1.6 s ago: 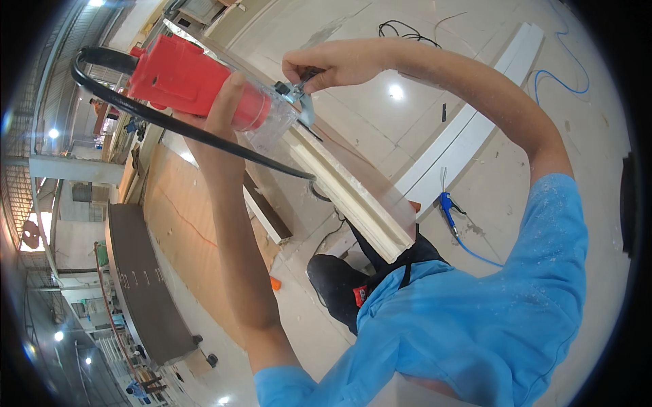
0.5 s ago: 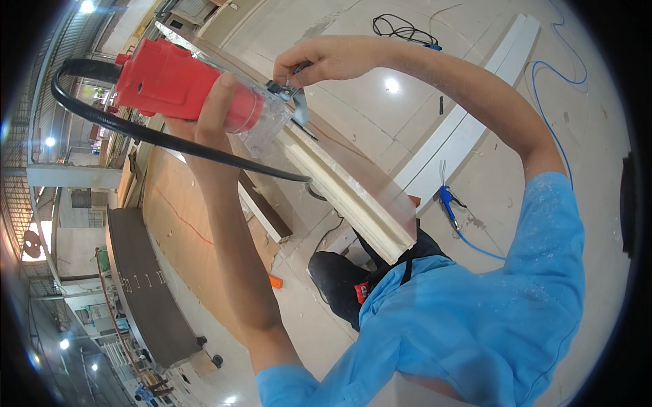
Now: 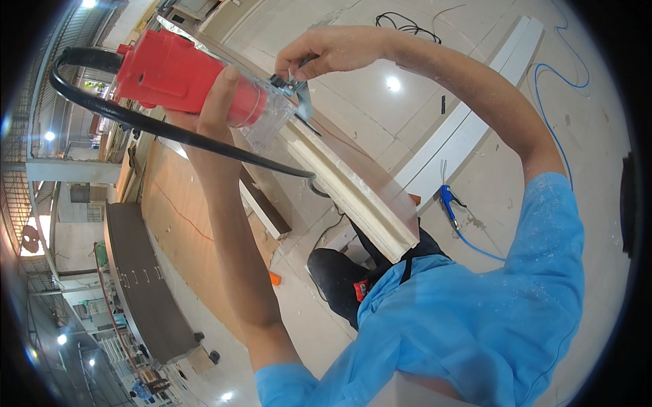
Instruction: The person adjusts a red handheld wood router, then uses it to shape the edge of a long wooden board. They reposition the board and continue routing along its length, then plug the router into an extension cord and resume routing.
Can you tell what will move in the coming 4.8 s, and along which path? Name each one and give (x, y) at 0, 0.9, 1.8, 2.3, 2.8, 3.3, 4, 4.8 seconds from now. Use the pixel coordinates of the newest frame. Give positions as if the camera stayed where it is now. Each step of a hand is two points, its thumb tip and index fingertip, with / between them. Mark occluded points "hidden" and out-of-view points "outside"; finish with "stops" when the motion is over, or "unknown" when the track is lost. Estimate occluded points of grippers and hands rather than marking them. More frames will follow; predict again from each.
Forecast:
left hand: (230, 64)/(192, 61) (236, 66)/(197, 53) (235, 70)/(209, 66) (234, 65)/(201, 67) (233, 64)/(197, 62) (232, 66)/(202, 62) (235, 66)/(206, 60) (233, 66)/(200, 55)
right hand: (296, 79)/(286, 82) (297, 83)/(296, 74) (297, 81)/(289, 80) (291, 81)/(307, 72) (295, 84)/(305, 77) (295, 81)/(290, 82) (294, 83)/(305, 76) (296, 85)/(303, 74)

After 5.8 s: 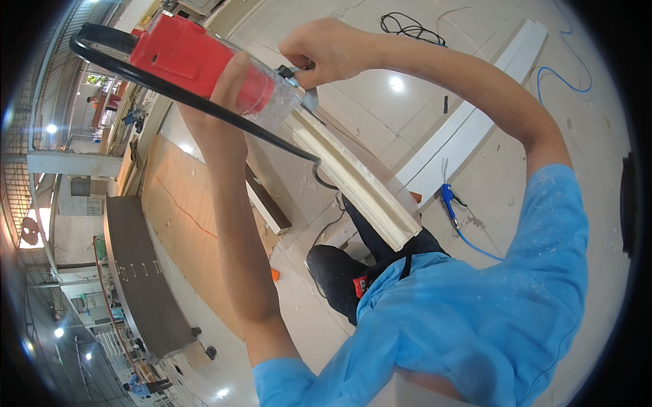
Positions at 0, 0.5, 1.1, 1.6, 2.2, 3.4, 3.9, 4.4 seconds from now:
red handheld wood router: (204, 65) (206, 63) (205, 67) (206, 67) (207, 65) (207, 65) (222, 53) (204, 30)
left hand: (243, 57)/(207, 43) (246, 55)/(206, 44) (247, 55)/(222, 56) (249, 56)/(228, 59) (248, 55)/(212, 46) (247, 63)/(214, 49) (244, 90)/(212, 54) (122, 44)/(142, 23)
right hand: (299, 82)/(310, 65) (305, 75)/(314, 64) (307, 75)/(304, 61) (305, 75)/(313, 64) (307, 70)/(315, 62) (263, 62)/(247, 24) (202, 102)/(210, 29) (179, 66)/(181, 4)

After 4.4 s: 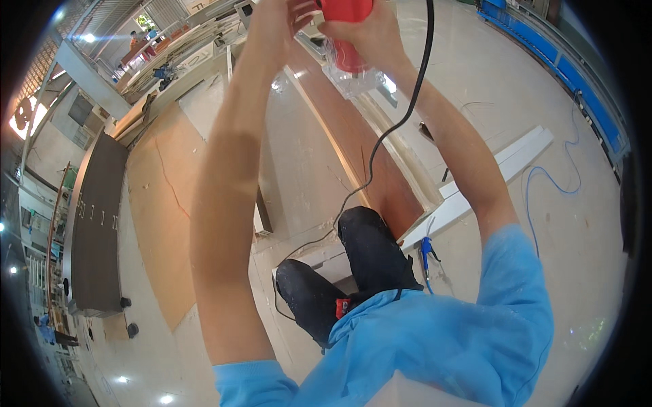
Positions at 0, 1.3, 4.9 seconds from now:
red handheld wood router: (348, 20) (358, 37) hidden
left hand: outside outside (328, 313)/(328, 304)
right hand: (322, 28)/outside (336, 27)/outside (375, 79)/(386, 33)

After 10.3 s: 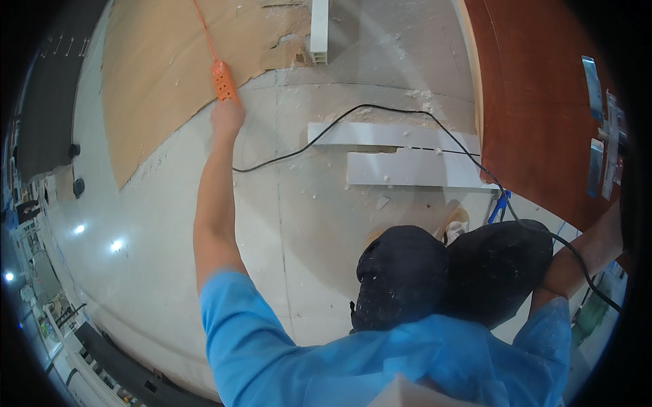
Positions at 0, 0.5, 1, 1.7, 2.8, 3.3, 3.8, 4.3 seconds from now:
left hand: (235, 107)/(231, 109) (236, 103)/(229, 106) outside unknown

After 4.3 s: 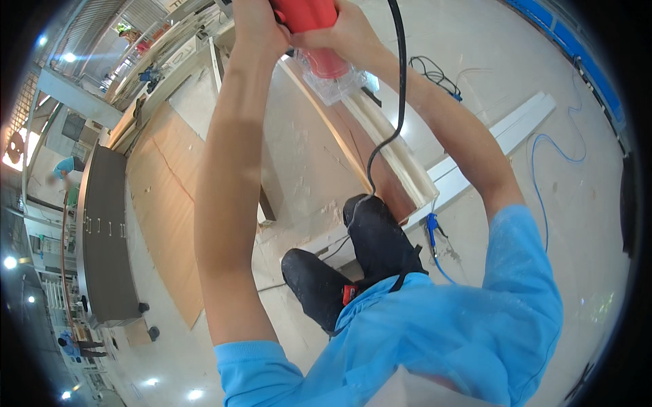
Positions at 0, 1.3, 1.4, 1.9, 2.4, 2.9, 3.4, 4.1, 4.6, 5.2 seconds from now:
red handheld wood router: (316, 28) (317, 24) (316, 25) (322, 29) (321, 29) (322, 30) (319, 31) (323, 33) (335, 61) (351, 37)
left hand: outside outside outside outside outside (328, 35)/(309, 11) (337, 30)/(313, 11) (339, 21)/(327, 7) (357, 30)/(341, 17) (276, 183)/(271, 171)
right hand: (285, 38)/(297, 4) (294, 45)/(301, 12) (296, 45)/(304, 15) (295, 38)/(301, 1) (297, 38)/(309, 5) (299, 45)/(312, 13) (300, 35)/(308, 2) (300, 31)/outside (315, 49)/(329, 14) (328, 62)/(335, 33)

